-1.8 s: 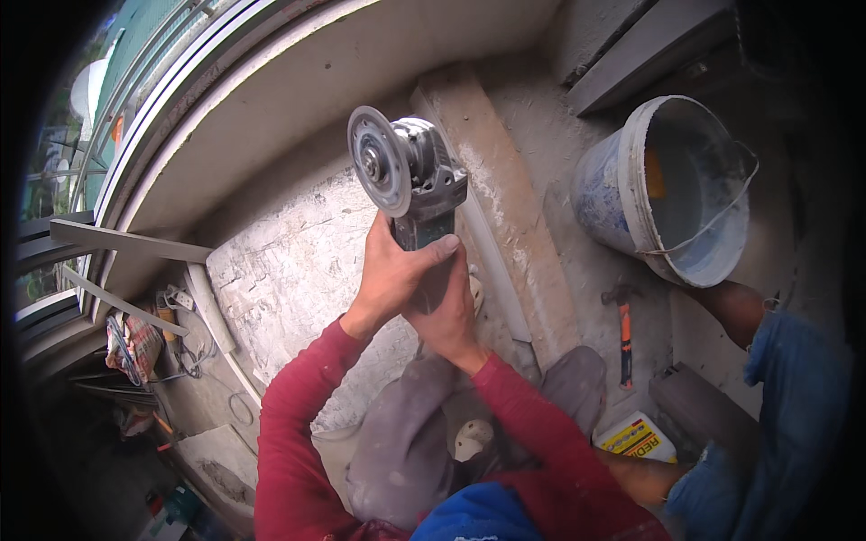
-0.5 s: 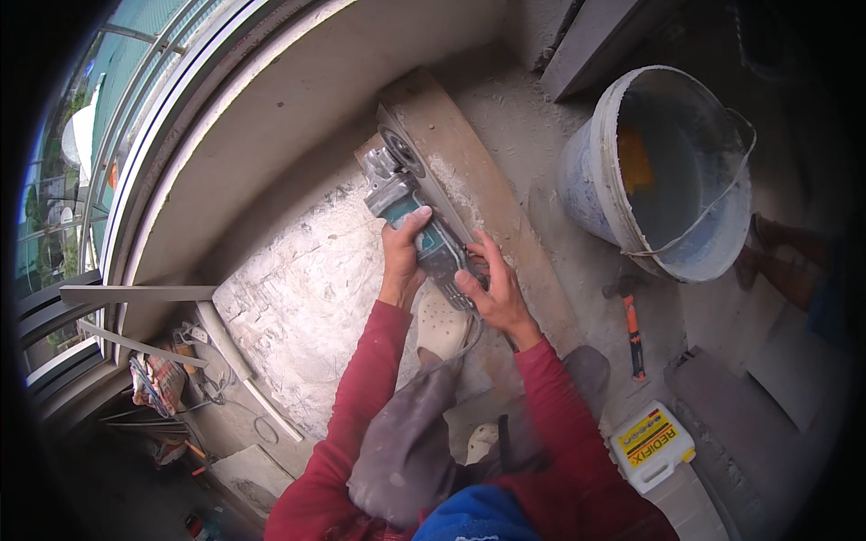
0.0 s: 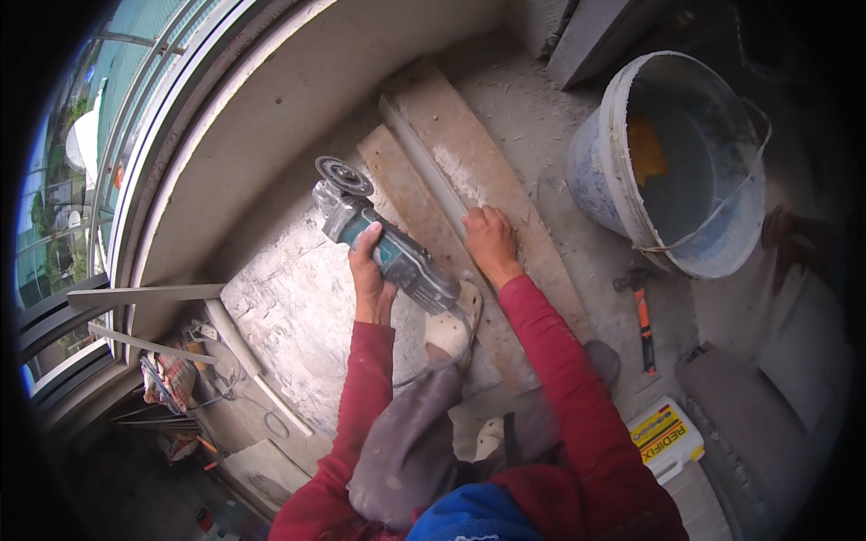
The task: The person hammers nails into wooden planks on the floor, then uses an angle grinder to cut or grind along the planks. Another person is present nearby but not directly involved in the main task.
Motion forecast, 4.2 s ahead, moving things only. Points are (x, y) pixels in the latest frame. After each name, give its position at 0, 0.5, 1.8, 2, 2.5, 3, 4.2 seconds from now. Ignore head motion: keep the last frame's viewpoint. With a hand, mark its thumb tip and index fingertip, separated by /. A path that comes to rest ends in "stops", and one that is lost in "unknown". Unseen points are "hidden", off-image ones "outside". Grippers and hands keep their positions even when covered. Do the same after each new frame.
teal angle grinder: (382, 246) (390, 247) (398, 230) (395, 231) (403, 228) (398, 234) (433, 204)
long narrow gray strip: (463, 230) (463, 228) (468, 223) (467, 224) (469, 222) (479, 242) (480, 233)
left hand: (371, 226)/(387, 223) (385, 227)/(395, 226) (392, 215)/(398, 212) (393, 217)/(397, 214) (401, 212)/(400, 209) (392, 219)/(402, 212) (449, 203)/(447, 194)
right hand: (465, 221)/(472, 220) (464, 226)/(473, 222) (468, 228)/(473, 225) (467, 229)/(471, 225) (464, 223)/(479, 223) (488, 270)/(497, 265) (446, 270)/(479, 225)

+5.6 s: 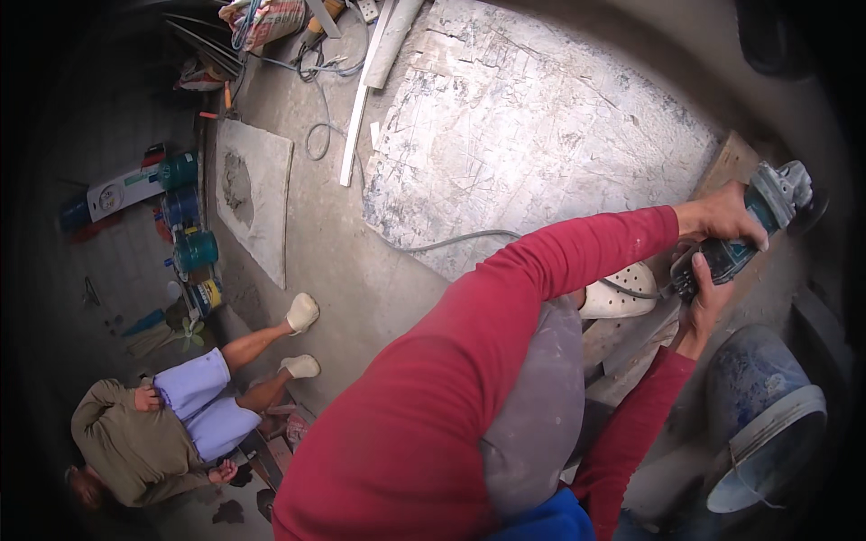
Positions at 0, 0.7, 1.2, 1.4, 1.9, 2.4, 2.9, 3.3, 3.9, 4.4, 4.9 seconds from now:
teal angle grinder: (747, 225) (693, 237) (708, 253) (705, 258) (721, 280) (726, 221) (735, 182) (740, 154) stops
gray power cord: (453, 241) (459, 235) (439, 258) (444, 236) (559, 247) stops
left hand: (761, 252)/(759, 225) (405, 229)/(401, 241) (344, 246)/(343, 247) (353, 235)/(360, 236) (491, 171)/(468, 130) (740, 234)/(736, 229) (744, 193)/(742, 193) (753, 166)/(746, 164) stops
right hand: (696, 249)/(702, 237) (638, 280)/(640, 248) (647, 281)/(651, 264) (644, 285)/(651, 269) (657, 313)/(685, 303) (674, 280)/(721, 283) (691, 219)/(721, 235) (699, 187)/(723, 202) stops

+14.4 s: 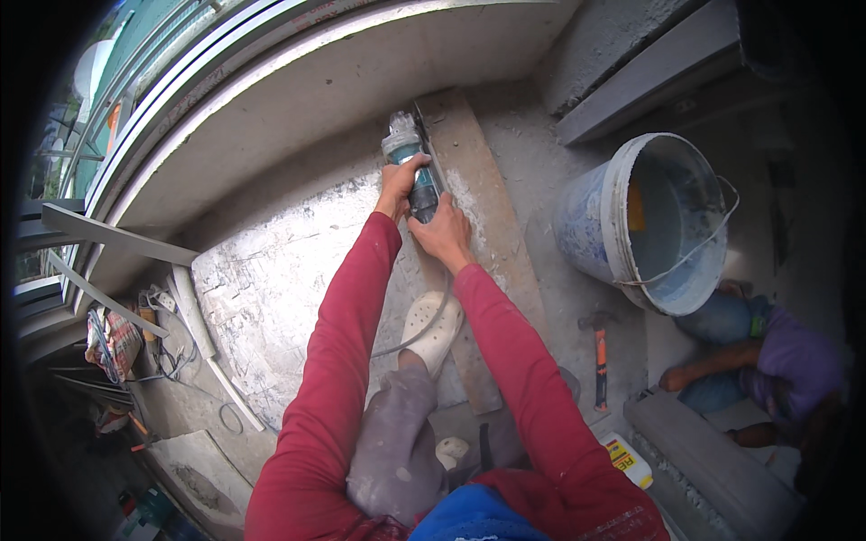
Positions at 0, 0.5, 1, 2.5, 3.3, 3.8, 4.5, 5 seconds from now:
teal angle grinder: (410, 162) (411, 168) (408, 164) (411, 167) (413, 172) (413, 173) (413, 171) (416, 179)
right hand: (415, 220)/(442, 204) (415, 225)/(442, 210) (413, 222)/(441, 206) (415, 225)/(443, 209) (418, 231)/(446, 215) (418, 231)/(446, 214) (418, 229)/(446, 212) (419, 237)/(448, 218)

